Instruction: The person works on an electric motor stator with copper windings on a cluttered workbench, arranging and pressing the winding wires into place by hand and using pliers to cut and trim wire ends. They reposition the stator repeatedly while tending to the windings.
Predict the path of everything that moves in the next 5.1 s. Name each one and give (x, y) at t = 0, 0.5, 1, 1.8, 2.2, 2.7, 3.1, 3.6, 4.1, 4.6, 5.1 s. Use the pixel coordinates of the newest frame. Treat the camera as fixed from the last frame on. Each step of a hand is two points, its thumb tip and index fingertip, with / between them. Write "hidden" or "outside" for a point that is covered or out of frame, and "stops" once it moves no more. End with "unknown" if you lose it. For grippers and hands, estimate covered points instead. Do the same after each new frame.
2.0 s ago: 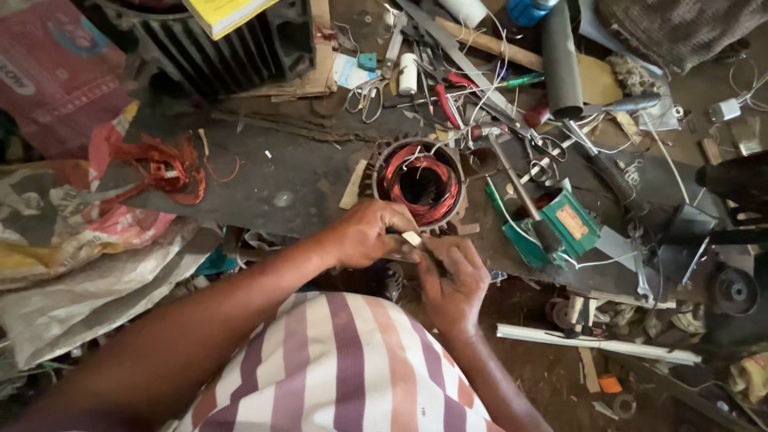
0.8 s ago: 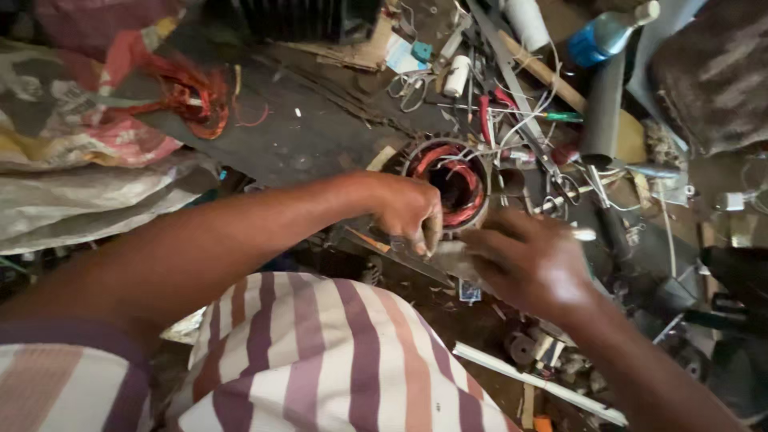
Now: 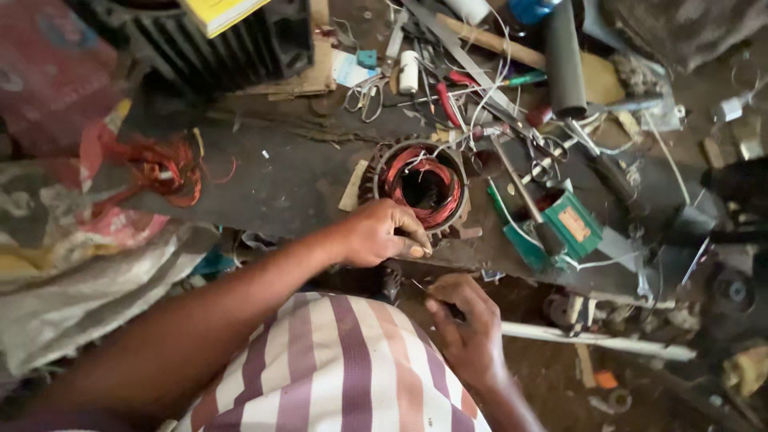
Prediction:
flat metal scraping knife: (450, 306) (427, 285) (486, 347) (498, 337) (391, 299) (427, 322) (420, 277) (470, 283) (470, 285) (472, 260) (443, 241)
left hand: (418, 257)/(425, 250) (414, 262)/(421, 255) (411, 263)/(417, 258) (408, 265)/(411, 262) (403, 265)/(408, 262) (405, 268)/(410, 264) (399, 268)/(403, 263) (395, 269)/(405, 266) (405, 251)/(416, 248) (419, 232)/(422, 231) (411, 237)/(416, 228)
right hand: (433, 301)/(437, 294) (416, 283)/(427, 265) (466, 300)/(477, 294) (506, 313)/(504, 311) (410, 278)/(423, 270) (439, 318)/(459, 308) (394, 278)/(418, 264) (435, 288)/(456, 269) (449, 286)/(448, 261) (459, 262)/(461, 251) (428, 243)/(429, 224)

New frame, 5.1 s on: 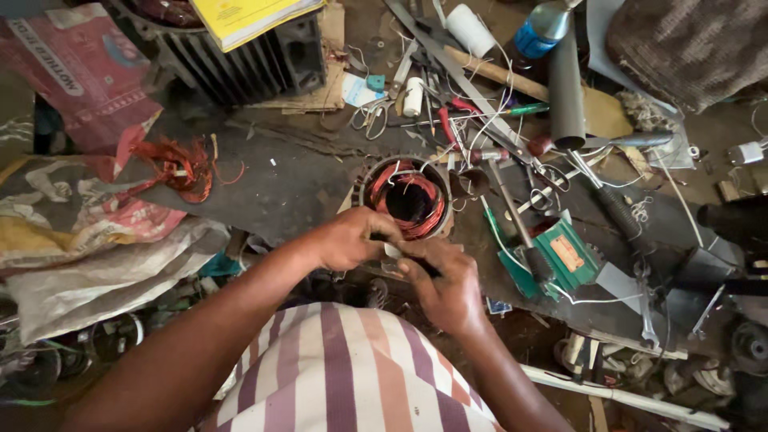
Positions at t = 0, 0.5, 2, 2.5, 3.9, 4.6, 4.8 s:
flat metal scraping knife: (418, 262) (503, 269) (423, 260) (462, 247) (490, 274) (426, 253) (448, 261)
left hand: (394, 256)/(401, 248) (403, 247)/(407, 246) (403, 256)/(405, 251) (395, 260)/(403, 253) (405, 246)/(408, 247) (393, 246)/(408, 241) (392, 247)/(407, 241)
right hand: (403, 262)/(405, 244) (479, 260)/(488, 250) (409, 260)/(420, 245) (430, 279)/(416, 255) (464, 285)/(470, 262) (409, 257)/(413, 236) (412, 266)/(412, 245)

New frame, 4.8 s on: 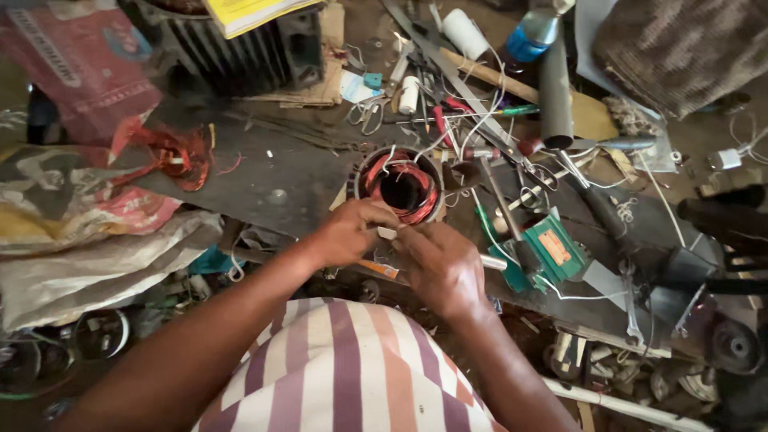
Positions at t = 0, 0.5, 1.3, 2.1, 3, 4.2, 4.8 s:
flat metal scraping knife: (438, 247) (420, 251) (416, 260) (420, 243) (425, 252) (449, 226) (456, 234)
left hand: (384, 236)/(399, 231) (395, 231)/(403, 226) (395, 236)/(404, 227) (387, 243)/(400, 231) (401, 232)/(404, 229) (378, 245)/(404, 241) (392, 247)/(400, 241)
right hand: (403, 252)/(404, 231) (413, 253)/(422, 232) (414, 240)/(423, 224) (409, 250)/(417, 225) (413, 254)/(419, 243) (411, 272)/(394, 254) (426, 250)/(436, 221)

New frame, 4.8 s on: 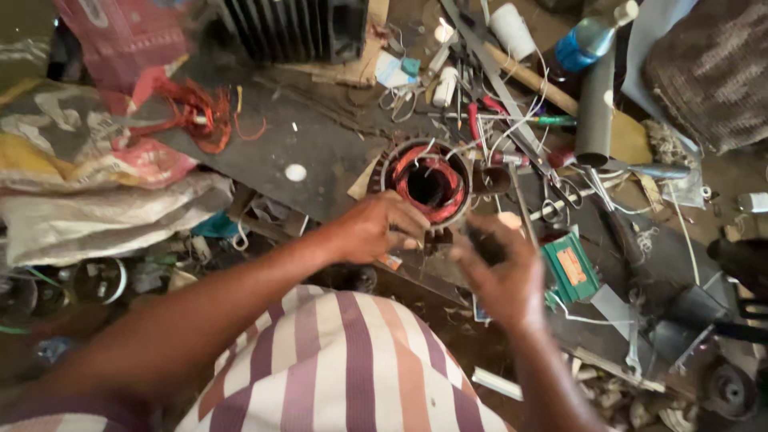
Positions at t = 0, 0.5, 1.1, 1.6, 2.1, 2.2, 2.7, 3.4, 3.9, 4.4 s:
flat metal scraping knife: (480, 244) (478, 287) (449, 260) (436, 238) (457, 280) (446, 278) (446, 253) (460, 297) (436, 274) (532, 331)
left hand: (408, 245)/(417, 240) (413, 240)/(419, 237) (417, 227)/(422, 230) (402, 232)/(420, 224) (416, 240)/(422, 231) (414, 238)/(422, 232) (413, 241)/(421, 237) (429, 283)/(428, 269) (384, 214)/(384, 229) (472, 249)/(514, 182)
right hand: (446, 255)/(461, 227) (447, 276)/(460, 250) (427, 263)/(433, 248) (420, 242)/(423, 222) (471, 226)/(475, 216) (444, 239)/(455, 218) (432, 248)/(446, 230) (443, 291)/(451, 268) (435, 302)/(447, 287) (519, 341)/(526, 320)

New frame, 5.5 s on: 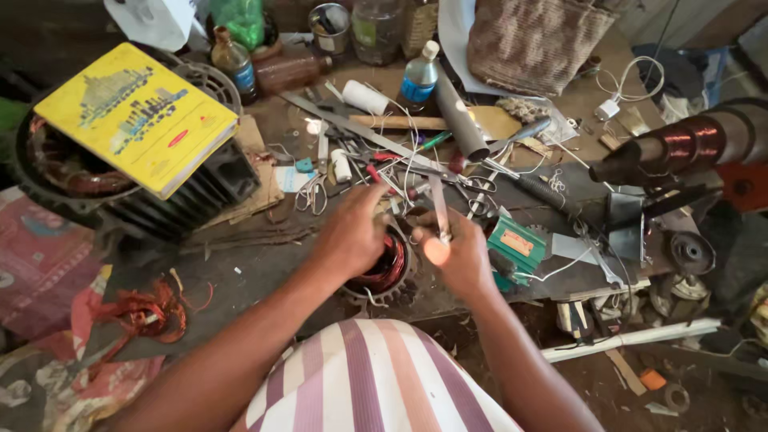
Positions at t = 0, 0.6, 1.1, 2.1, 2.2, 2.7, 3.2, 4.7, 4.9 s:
flat metal scraping knife: (442, 223) (419, 207) (424, 212) (406, 263) (405, 265) (471, 258) (414, 264) (431, 243) (402, 249)
left hand: (383, 220)/(382, 189) (359, 231)/(356, 226) (383, 227)/(389, 207) (384, 262)/(403, 255) (382, 266)/(403, 257) (398, 264)/(403, 258) (398, 267)/(406, 257) (397, 252)/(404, 243) (398, 259)/(405, 248)
right hand: (415, 232)/(423, 222) (389, 222)/(395, 198) (399, 221)/(402, 212) (406, 273)/(402, 254) (403, 273)/(400, 254) (458, 279)/(460, 257) (417, 274)/(403, 260) (427, 257)/(431, 229) (401, 260)/(398, 241)

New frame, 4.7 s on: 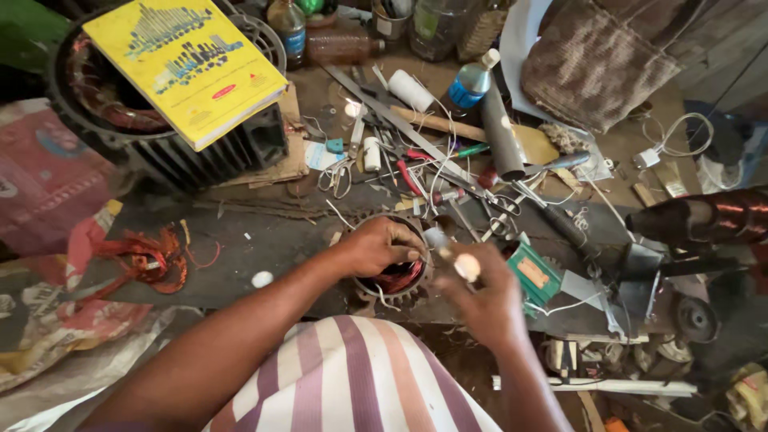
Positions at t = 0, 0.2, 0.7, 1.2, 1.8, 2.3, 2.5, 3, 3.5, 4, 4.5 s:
flat metal scraping knife: (454, 260) (423, 260) (559, 294) (452, 277) (419, 309) (465, 271) (455, 299) (480, 307) (466, 277) (452, 246) (448, 245)
left hand: (412, 259)/(421, 252) (412, 266)/(421, 257) (409, 261)/(420, 249) (363, 282)/(334, 236) (348, 262)/(350, 217) (340, 328)/(360, 298) (332, 278)/(337, 276) (307, 252)/(303, 237) (441, 245)/(443, 230) (408, 280)/(408, 265) (405, 271)/(406, 267)
right hand: (446, 273)/(457, 247) (419, 271)/(420, 251) (571, 287)/(563, 266) (454, 283)/(450, 279) (421, 311)/(418, 310) (462, 277)/(465, 265) (460, 282)/(455, 276) (477, 299)/(484, 295) (412, 265)/(410, 242) (420, 273)/(420, 260) (422, 260)/(422, 259)

